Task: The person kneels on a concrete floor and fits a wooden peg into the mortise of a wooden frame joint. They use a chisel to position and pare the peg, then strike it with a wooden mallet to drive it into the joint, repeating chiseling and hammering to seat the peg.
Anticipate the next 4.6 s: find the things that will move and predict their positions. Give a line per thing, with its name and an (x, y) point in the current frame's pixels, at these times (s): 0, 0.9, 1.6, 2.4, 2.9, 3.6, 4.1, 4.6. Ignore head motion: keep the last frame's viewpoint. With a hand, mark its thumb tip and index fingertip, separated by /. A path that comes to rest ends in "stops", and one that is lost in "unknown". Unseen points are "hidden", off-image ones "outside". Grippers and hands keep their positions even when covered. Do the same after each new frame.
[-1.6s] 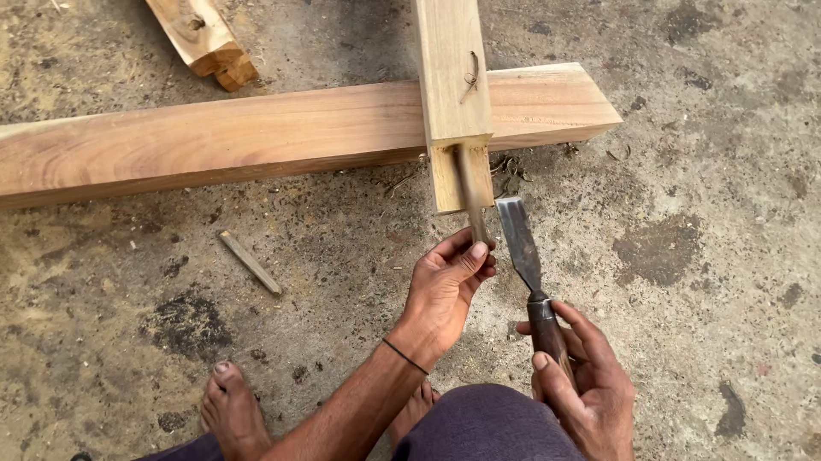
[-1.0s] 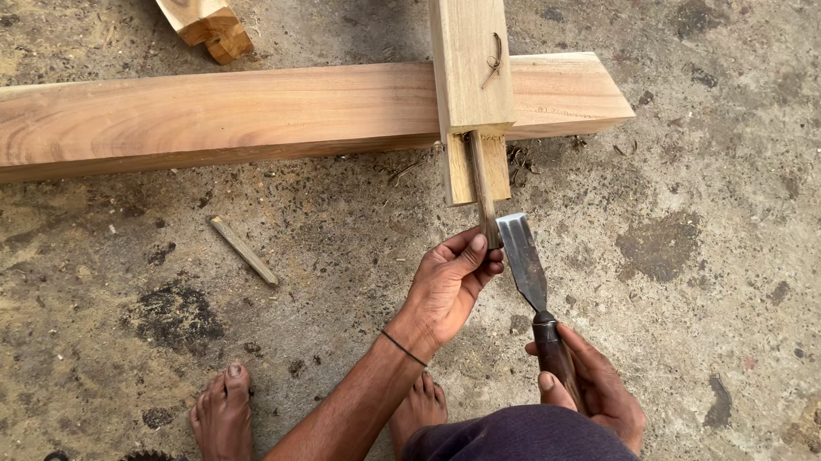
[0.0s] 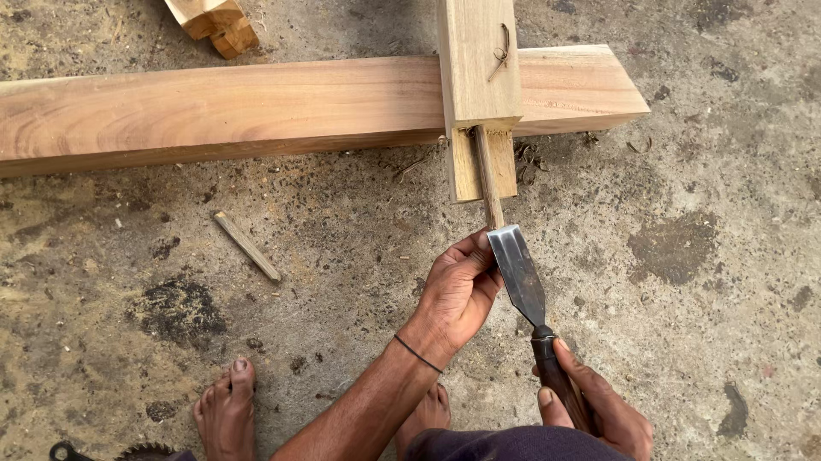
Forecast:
wide steel chisel with wooden handle: (541, 333) (532, 326) (534, 312) (537, 296) (536, 312) (530, 291) (537, 324) (542, 323)
right hand: (546, 384)/(561, 340) (539, 371)/(552, 334) (539, 344)/(552, 306) (544, 350)/(558, 305) (543, 370)/(557, 328) (535, 355)/(552, 317) (536, 373)/(553, 333) (545, 378)/(561, 339)

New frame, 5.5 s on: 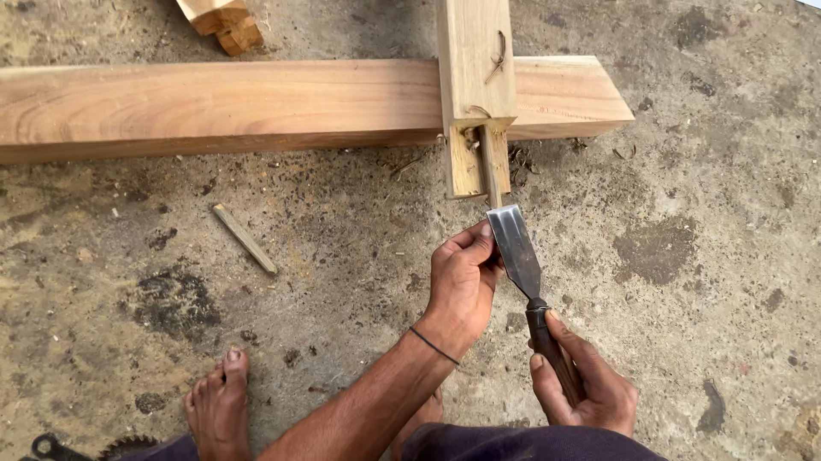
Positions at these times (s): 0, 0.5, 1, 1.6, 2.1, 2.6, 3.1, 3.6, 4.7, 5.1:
wide steel chisel with wooden handle: (536, 306) (531, 278) (532, 293) (523, 226) (527, 282) (528, 294) (559, 285) (536, 319) (529, 313) (524, 286)
right hand: (539, 345)/(555, 307) (534, 342)/(548, 304) (531, 320)/(545, 283) (531, 285)/(545, 246) (530, 338)/(545, 299) (530, 323)/(545, 290) (564, 337)/(578, 295) (541, 371)/(554, 328) (533, 367)/(548, 326) (533, 350)/(546, 312)

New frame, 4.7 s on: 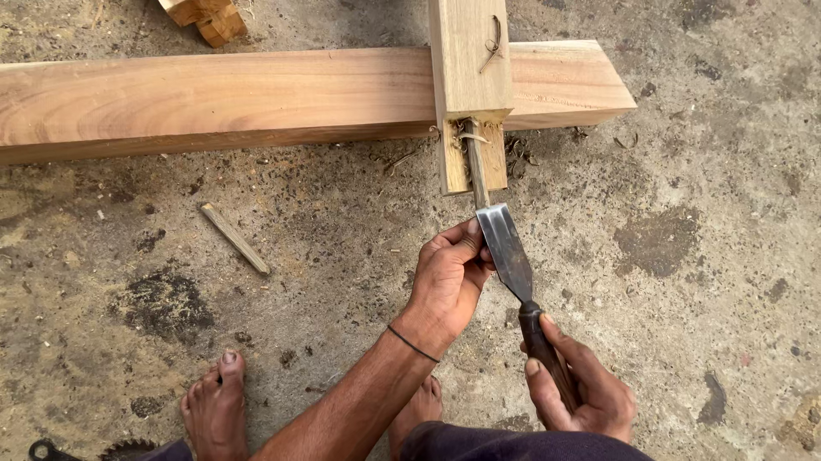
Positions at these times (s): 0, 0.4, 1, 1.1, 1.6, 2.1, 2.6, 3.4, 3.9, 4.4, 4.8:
wide steel chisel with wooden handle: (529, 309) (523, 281) (521, 272) (516, 239) (525, 274) (517, 250) (514, 221) (523, 291) (522, 299) (520, 276) (513, 241)
right hand: (533, 364)/(548, 322) (533, 346)/(546, 308) (523, 311)/(539, 269) (521, 301)/(537, 259) (529, 319)/(542, 281) (523, 292)/(538, 251) (517, 282)/(533, 240) (531, 348)/(546, 306) (523, 342)/(537, 302) (525, 327)/(540, 289) (517, 278)/(532, 240)

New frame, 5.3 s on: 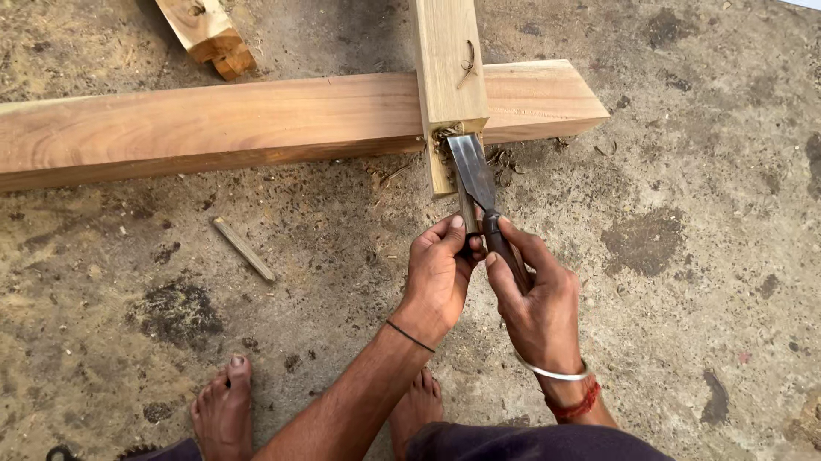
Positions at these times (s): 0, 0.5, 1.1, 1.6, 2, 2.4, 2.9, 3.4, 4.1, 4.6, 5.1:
wide steel chisel with wooden handle: (491, 220) (552, 225) (499, 238) (500, 216) (513, 228) (542, 233) (539, 234) (533, 163) (533, 89) (495, 120) (505, 122)
thin wooden peg: (463, 188) (460, 181) (463, 186) (461, 182) (437, 175) (437, 179) (429, 146) (430, 112) (436, 123) (439, 127) (427, 126)
left hand: (458, 217)/(474, 214) (452, 214)/(469, 214) (458, 216)/(471, 217) (460, 218)/(464, 217) (425, 193)/(416, 182) (425, 192)/(418, 184) (428, 146)/(410, 141) (438, 78)/(416, 87) (446, 89)/(440, 82) (451, 91)/(445, 87) (432, 98)/(424, 72)
right hand: (498, 261)/(508, 227) (557, 260)/(561, 228) (505, 281)/(517, 251) (514, 248)/(519, 218) (510, 281)/(524, 245) (531, 265)/(546, 245) (551, 287)/(560, 251) (571, 174)/(568, 146) (637, 25)/(563, 70) (587, 62)/(533, 89) (541, 82)/(525, 97)

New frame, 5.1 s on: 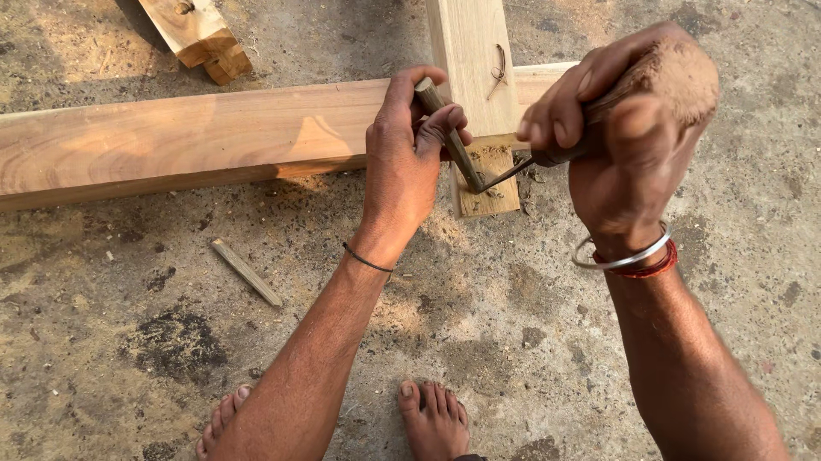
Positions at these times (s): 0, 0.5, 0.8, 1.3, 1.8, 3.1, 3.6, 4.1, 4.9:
wide steel chisel with wooden handle: (564, 145) (563, 143) (559, 149) (560, 157) (565, 174) (650, 159) (605, 152) (579, 161) (578, 167)
left hand: (457, 106)/(448, 76) (443, 97)/(441, 80) (447, 94)/(441, 80) (453, 98)/(446, 85) (440, 92)/(442, 85) (430, 93)/(431, 87) (435, 111)/(435, 91) (436, 109)/(436, 85) (450, 112)/(439, 94)
right hand: (624, 104)/(582, 113) (604, 86)/(605, 110) (591, 107)/(595, 123) (592, 128)/(601, 144) (606, 166)/(611, 174) (637, 105)/(647, 133) (627, 119)/(638, 134) (589, 127)/(602, 145) (608, 143)/(623, 147)

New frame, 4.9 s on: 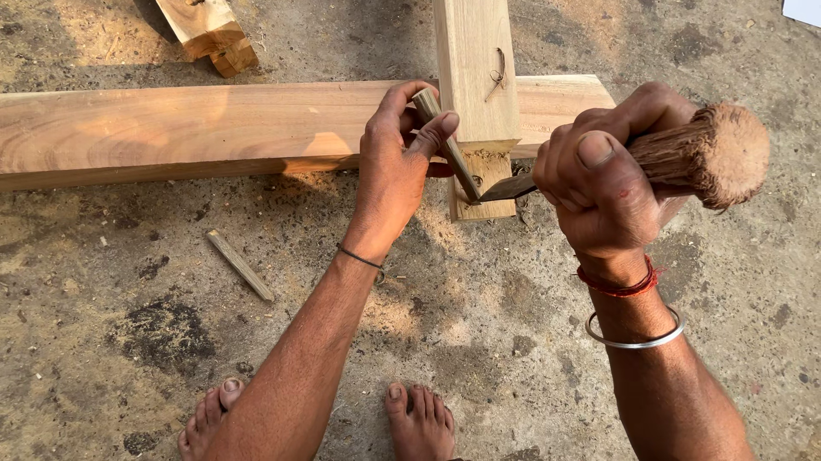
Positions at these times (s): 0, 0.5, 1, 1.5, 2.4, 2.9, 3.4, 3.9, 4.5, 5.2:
wide steel chisel with wooden handle: (573, 175) (566, 182) (564, 177) (588, 166) (588, 169) (577, 175) (575, 167) (565, 173) (571, 175) (574, 164)
left hand: (451, 116)/(441, 99) (456, 109)/(452, 116) (447, 110)/(446, 116) (446, 112)/(427, 130) (442, 118)/(448, 112) (445, 117)/(452, 104) (445, 113)/(455, 106) (448, 117)/(451, 114) (439, 125)/(449, 83) (455, 123)/(453, 91)
right hand: (603, 152)/(618, 158) (622, 169)/(645, 195) (550, 148)/(589, 156) (615, 124)/(629, 137) (615, 125)/(629, 139) (600, 125)/(618, 136) (590, 130)/(601, 154) (580, 143)/(594, 155) (577, 152)/(588, 172) (575, 119)/(590, 143)

